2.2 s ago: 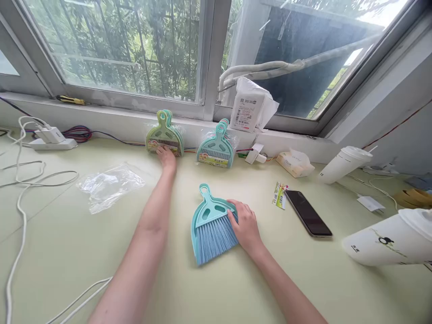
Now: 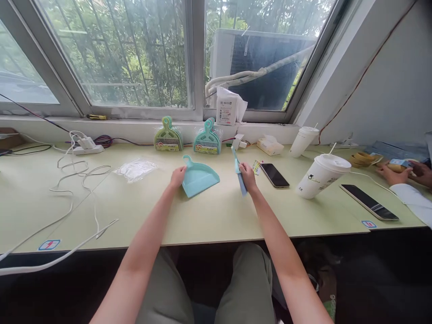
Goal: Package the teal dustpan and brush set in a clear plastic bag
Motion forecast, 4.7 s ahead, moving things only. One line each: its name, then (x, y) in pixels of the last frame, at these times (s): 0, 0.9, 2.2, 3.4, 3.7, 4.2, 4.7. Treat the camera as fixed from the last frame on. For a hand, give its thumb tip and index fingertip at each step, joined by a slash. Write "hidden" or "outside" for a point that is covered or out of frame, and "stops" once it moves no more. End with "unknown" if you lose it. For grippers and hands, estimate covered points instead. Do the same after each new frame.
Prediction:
teal dustpan: (198, 177) (190, 183) (224, 187) (226, 183) (218, 184) (207, 171) (195, 168)
teal hand brush with blue bristles: (240, 175) (240, 183) (228, 184) (225, 183) (220, 185) (208, 174) (197, 170)
colorful paper label card: (257, 167) (257, 167) (257, 167) (257, 167) (257, 167) (257, 167) (228, 170)
left hand: (187, 168)/(191, 172) (177, 168)/(178, 168) (213, 183)/(210, 192) (204, 184)/(210, 184) (208, 173)/(202, 158) (205, 173)/(198, 168) (192, 173)/(189, 166)
right hand: (238, 164)/(236, 170) (235, 172)/(237, 169) (225, 180)/(226, 178) (219, 184)/(216, 180) (219, 175)/(219, 171) (247, 170)/(249, 167) (233, 178)/(234, 174)

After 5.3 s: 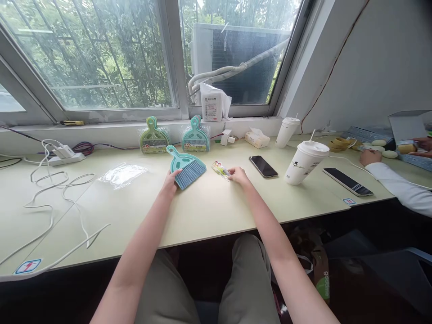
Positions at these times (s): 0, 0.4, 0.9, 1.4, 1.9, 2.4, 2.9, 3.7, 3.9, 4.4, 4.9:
teal dustpan: (186, 167) (189, 168) (197, 173) (198, 173) (200, 173) (199, 163) (199, 162) (204, 165) (204, 170) (200, 178) (199, 175)
teal hand brush with blue bristles: (187, 169) (190, 170) (198, 174) (198, 174) (201, 173) (199, 164) (201, 164) (204, 166) (205, 171) (200, 178) (199, 175)
colorful paper label card: (221, 169) (218, 167) (205, 181) (199, 190) (201, 183) (203, 171) (205, 171) (210, 172) (210, 175) (207, 179) (205, 177)
clear plastic bag: (123, 175) (123, 175) (123, 175) (123, 175) (123, 175) (123, 175) (123, 175) (162, 175) (167, 176) (156, 178) (158, 168)
left hand: (183, 169)/(178, 166) (185, 170)/(182, 166) (194, 172)/(195, 169) (194, 171)/(195, 170) (197, 177)/(198, 171) (196, 171)/(193, 163) (199, 171)/(194, 164) (177, 175)/(177, 176) (186, 179)/(186, 175) (172, 180)/(173, 175) (172, 168)/(176, 165)
right hand: (229, 178)/(227, 172) (218, 167)/(215, 166) (214, 177)/(210, 173) (212, 179)/(207, 179) (214, 177)/(209, 174) (211, 168)/(210, 163) (207, 171)/(207, 169) (212, 171)/(211, 169) (213, 173)/(211, 171) (210, 178)/(209, 177) (208, 176)/(205, 174)

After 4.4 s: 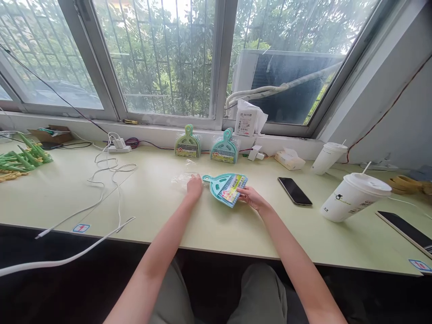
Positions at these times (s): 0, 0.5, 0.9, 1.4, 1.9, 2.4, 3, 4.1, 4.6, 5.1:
teal dustpan: (225, 187) (226, 184) (226, 181) (225, 184) (229, 177) (234, 168) (241, 164) (241, 169) (232, 171) (229, 172)
teal hand brush with blue bristles: (226, 187) (226, 184) (227, 181) (225, 184) (229, 178) (235, 169) (241, 166) (241, 170) (233, 171) (230, 172)
colorful paper label card: (234, 190) (234, 187) (233, 185) (229, 189) (234, 184) (239, 179) (249, 180) (248, 178) (244, 176) (239, 178)
clear plastic bag: (187, 178) (192, 170) (202, 154) (208, 169) (213, 161) (228, 159) (237, 166) (241, 172) (236, 170) (232, 169)
left hand: (199, 183)/(200, 178) (202, 172)/(205, 170) (202, 168)/(208, 164) (215, 176)/(217, 170) (213, 171)/(214, 167) (227, 177)/(231, 171) (237, 184)/(243, 179) (240, 192)/(250, 187) (240, 189)/(251, 179) (237, 187)/(249, 176)
right hand: (236, 189)/(234, 188) (235, 187)/(232, 185) (234, 185)/(232, 181) (230, 188)/(230, 186) (236, 184)/(236, 182) (240, 181)/(241, 179) (245, 180)/(247, 176) (243, 181)/(244, 178) (238, 182)/(238, 179) (235, 183)/(235, 179)

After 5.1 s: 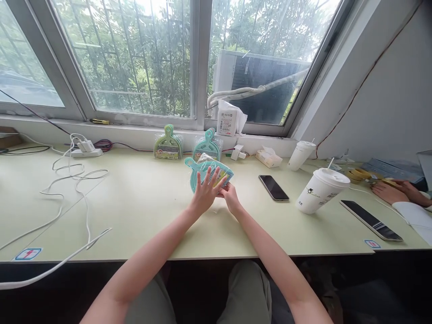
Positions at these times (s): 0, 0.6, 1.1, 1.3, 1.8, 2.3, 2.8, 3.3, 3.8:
teal dustpan: (210, 175) (221, 169) (221, 168) (221, 168) (220, 168) (218, 170) (208, 172) (213, 177) (208, 170)
teal hand brush with blue bristles: (211, 175) (222, 170) (221, 169) (222, 170) (220, 169) (218, 171) (208, 174) (214, 179) (208, 172)
colorful paper label card: (221, 180) (226, 179) (225, 178) (225, 178) (224, 178) (222, 179) (211, 180) (216, 187) (208, 181)
clear plastic bag: (209, 172) (219, 167) (219, 169) (220, 170) (219, 170) (218, 171) (208, 175) (213, 180) (208, 172)
left hand: (218, 190)/(229, 177) (209, 178)/(190, 167) (216, 183)/(214, 177) (216, 184)/(213, 177) (216, 186)/(213, 176) (213, 185)/(212, 178) (197, 181)/(201, 178) (206, 191)/(209, 183) (196, 180)/(196, 180)
right hand: (217, 185)/(217, 181) (226, 180)/(227, 177) (226, 181)/(227, 178) (226, 181)/(228, 178) (226, 182)/(227, 177) (224, 181)/(224, 179) (228, 184)/(225, 177) (230, 181)/(231, 173) (220, 182)/(224, 179)

